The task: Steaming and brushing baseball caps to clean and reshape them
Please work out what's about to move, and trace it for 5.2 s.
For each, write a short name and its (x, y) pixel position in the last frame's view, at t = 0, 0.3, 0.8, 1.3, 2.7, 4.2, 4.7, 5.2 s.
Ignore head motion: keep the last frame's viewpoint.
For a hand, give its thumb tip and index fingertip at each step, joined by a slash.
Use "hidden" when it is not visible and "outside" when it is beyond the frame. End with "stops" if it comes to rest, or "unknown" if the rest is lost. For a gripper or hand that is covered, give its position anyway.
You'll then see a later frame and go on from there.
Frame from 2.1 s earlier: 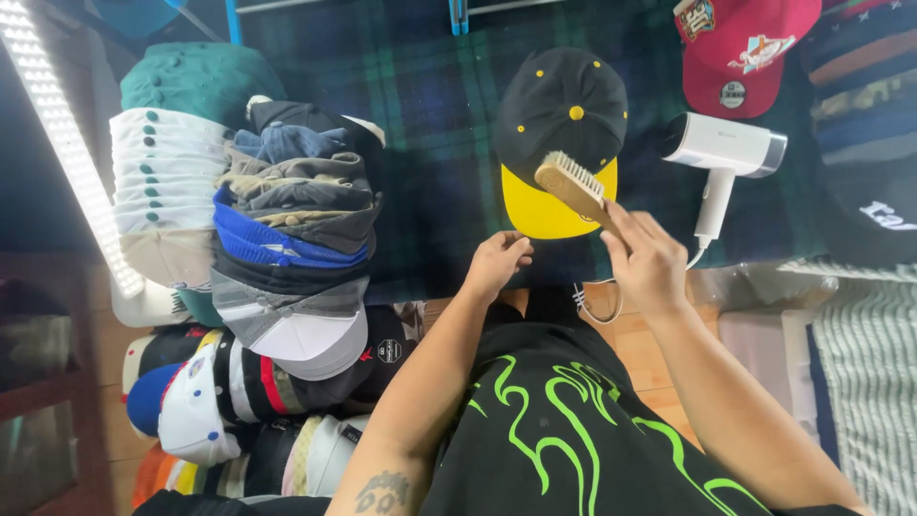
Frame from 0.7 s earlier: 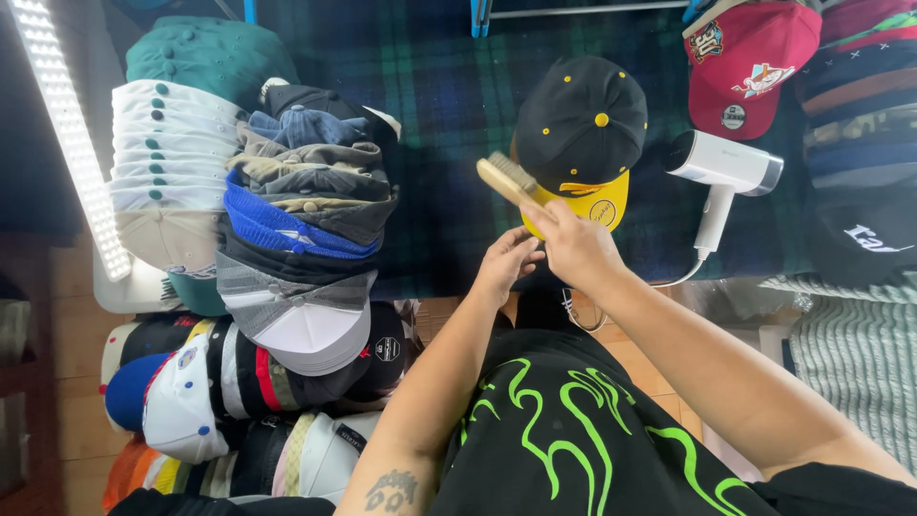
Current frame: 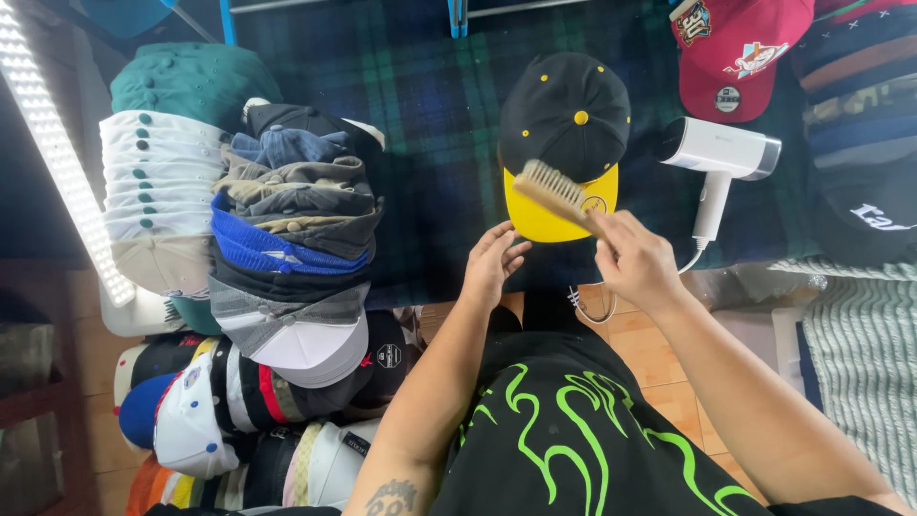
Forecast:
wooden bristle brush: (562, 201) (607, 169) (609, 177) (640, 181) (621, 197) (638, 185) (588, 209) (654, 157)
left hand: (509, 233)/(513, 223) (507, 230)/(511, 220) (510, 222)/(514, 214) (513, 223)/(514, 215) (514, 226)/(515, 218) (527, 214)/(528, 211) (516, 226)/(521, 219) (520, 225)/(520, 218)
right hand: (597, 241)/(586, 214) (625, 222)/(625, 189) (613, 214)/(621, 192) (633, 213)/(634, 204) (603, 233)/(624, 205) (612, 222)/(627, 199) (623, 220)/(616, 213) (670, 171)/(675, 154)

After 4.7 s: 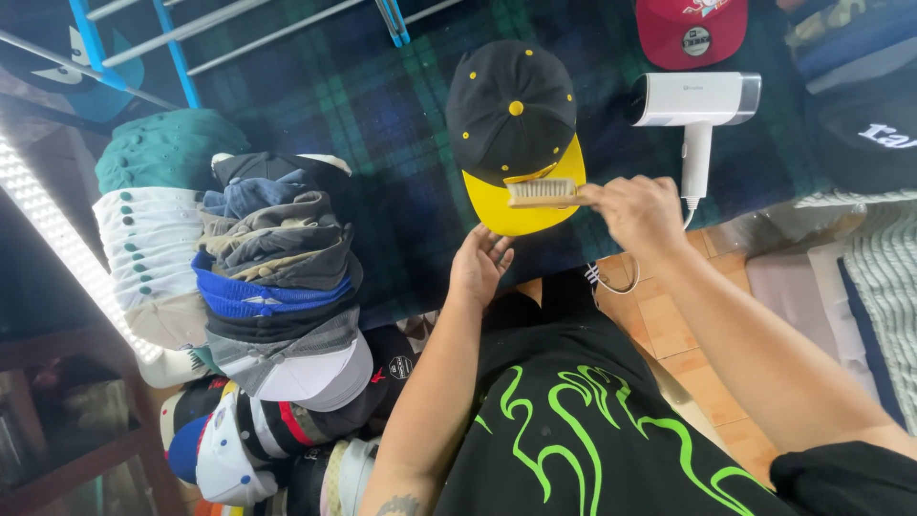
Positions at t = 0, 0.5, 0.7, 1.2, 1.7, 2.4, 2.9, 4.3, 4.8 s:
wooden bristle brush: (556, 195) (611, 129) (597, 155) (585, 173) (589, 187) (592, 169) (613, 155) (623, 153) (586, 209)
left hand: (485, 227)/(492, 217) (488, 225)/(491, 215) (494, 221)/(495, 212) (501, 233)/(524, 212) (517, 247)/(538, 213) (524, 248)/(546, 213) (528, 243)/(552, 213) (523, 247)/(549, 211) (522, 246)/(544, 210)
right hand: (594, 199)/(585, 193) (631, 139)/(631, 122) (632, 155)/(618, 142) (635, 157)/(617, 156) (632, 174)/(609, 165) (634, 165)/(617, 149) (653, 163)/(639, 143) (658, 175)/(648, 150) (620, 204)/(600, 191)

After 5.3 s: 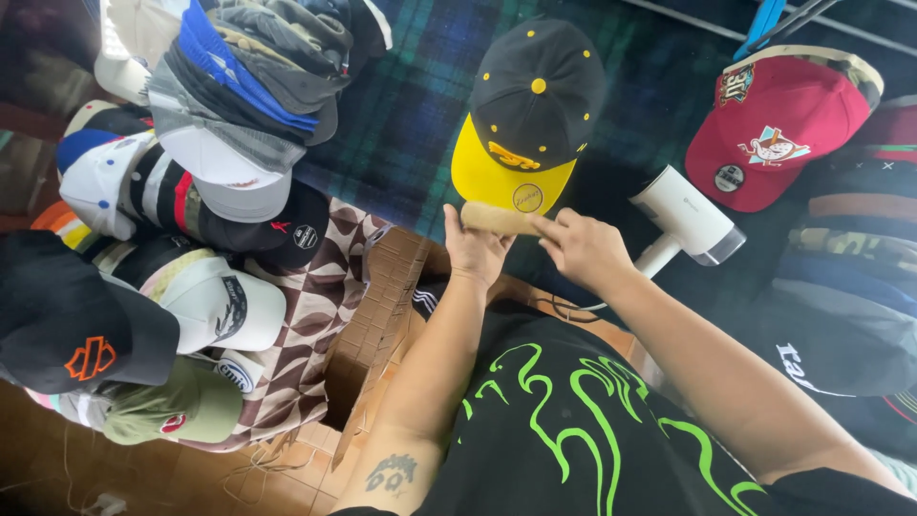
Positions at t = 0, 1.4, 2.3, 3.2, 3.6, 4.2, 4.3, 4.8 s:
wooden bristle brush: (510, 224) (490, 174) (471, 164) (528, 218) (549, 224) (609, 189) (612, 174) (597, 183)
left hand: (443, 203)/(486, 188) (394, 161)/(450, 164) (400, 128)/(450, 147) (412, 157)/(459, 172) (427, 172)/(471, 184) (440, 195)/(479, 196) (440, 196)/(479, 197) (446, 182)/(468, 188)
right hand: (539, 240)/(533, 221) (503, 209)/(508, 181) (479, 201)/(487, 170) (541, 254)/(543, 229) (560, 265)/(567, 244) (597, 239)/(620, 203) (603, 224)/(612, 197) (656, 266)/(681, 260)

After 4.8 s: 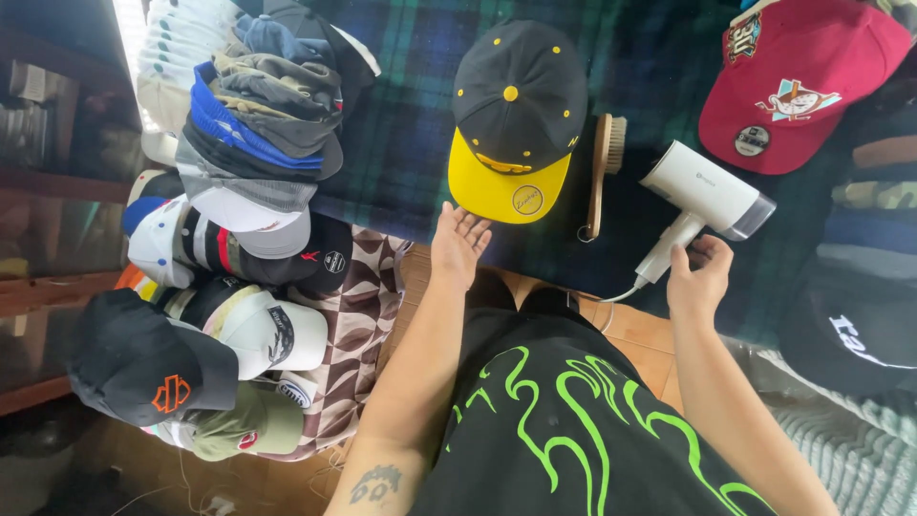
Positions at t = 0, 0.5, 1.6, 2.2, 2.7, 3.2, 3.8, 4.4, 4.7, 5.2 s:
white handheld garment steamer: (708, 193) (713, 189) (556, 215) (561, 218) (554, 228) (544, 223) (469, 221) (455, 207) (425, 197) (415, 178)
left hand: (443, 200)/(469, 200) (465, 189)/(464, 186) (441, 168)/(462, 182) (434, 172)/(461, 189) (425, 167)/(463, 188) (422, 170)/(464, 189) (427, 175)/(467, 192) (426, 175)/(465, 188) (414, 166)/(458, 181) (417, 167)/(460, 175)
right hand: (677, 249)/(706, 240) (670, 216)/(686, 221) (522, 241)/(538, 255) (528, 242)/(545, 257) (523, 254)/(538, 268) (520, 248)/(527, 274) (454, 246)/(477, 262) (448, 246)/(485, 234) (409, 235)/(451, 226) (410, 211)/(448, 202)

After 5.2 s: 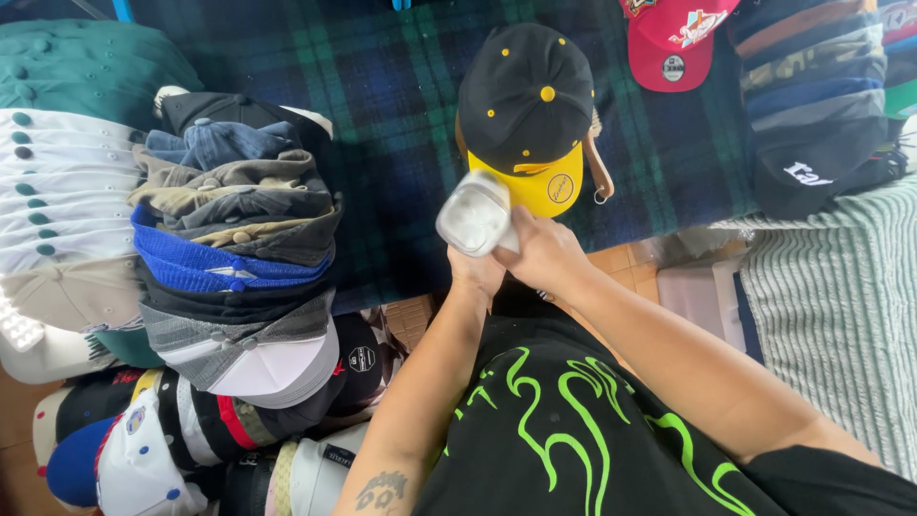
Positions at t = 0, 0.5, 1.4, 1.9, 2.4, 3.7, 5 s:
white handheld garment steamer: (477, 215) (454, 206) (511, 229) (583, 214) (603, 209) (646, 93) outside
left hand: (449, 207)/(484, 196) (442, 211)/(482, 199) (441, 211)/(489, 204) (447, 207)/(497, 205) (451, 195)/(499, 202) (537, 96)/(483, 80) (566, 74)/(465, 81)
right hand: (485, 250)/(510, 223) (473, 241)/(494, 218) (518, 270)/(541, 241) (576, 247)/(597, 246) (591, 233)/(598, 254) (646, 121)/(643, 140) (629, 16)/(622, 36)

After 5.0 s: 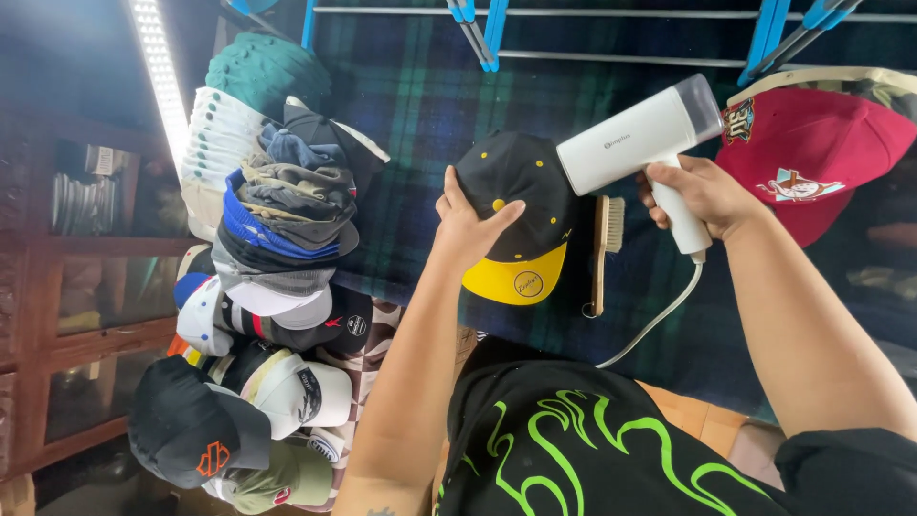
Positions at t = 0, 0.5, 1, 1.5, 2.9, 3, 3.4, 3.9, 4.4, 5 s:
white handheld garment steamer: (639, 136) (623, 96) (602, 74) (578, 55) (528, 118) (526, 133) (568, 141) (622, 166) (657, 223) (634, 240)
left hand: (524, 201)/(452, 170) (521, 197)/(451, 164) (517, 198)/(450, 165) (516, 198)/(450, 164) (491, 210)/(447, 176) (477, 204)/(450, 180) (473, 204)/(450, 184) (476, 203)/(450, 183) stops
right hand: (647, 164)/(646, 177) (636, 126)/(632, 138) (624, 95)/(629, 108) (601, 76)/(615, 90) (556, 165)/(562, 139) (552, 177)/(573, 158) (588, 197)/(610, 179) (626, 227)/(637, 209) (644, 253)/(638, 258) (593, 270)/(606, 299)

